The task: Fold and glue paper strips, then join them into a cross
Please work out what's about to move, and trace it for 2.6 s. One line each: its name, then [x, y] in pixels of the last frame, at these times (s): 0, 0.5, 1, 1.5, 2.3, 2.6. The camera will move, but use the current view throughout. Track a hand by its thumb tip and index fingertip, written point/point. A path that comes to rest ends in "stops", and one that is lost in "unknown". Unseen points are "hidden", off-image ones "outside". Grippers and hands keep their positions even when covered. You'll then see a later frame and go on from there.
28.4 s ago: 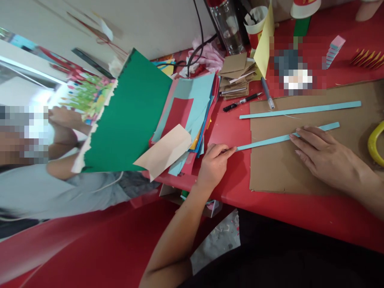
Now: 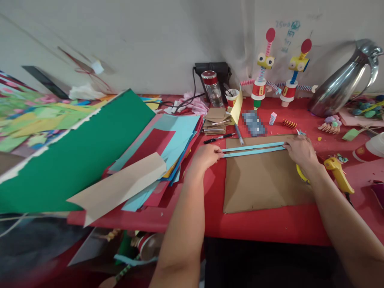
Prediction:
beige paper sheet: [121, 186] [121, 186] [122, 184] [124, 145] [121, 155] [121, 155]
stack of colored paper sheets: [162, 148] [162, 148] [162, 148] [162, 148] [160, 142] [154, 140]
left hand: [222, 156]/[221, 158] [222, 155]/[220, 153] [126, 202]/[136, 183] [127, 158]/[129, 147] [144, 171]/[151, 175] [142, 171]/[145, 176]
right hand: [285, 144]/[284, 148] [288, 142]/[287, 143] [257, 173]/[248, 176] [255, 171]/[247, 171] stops

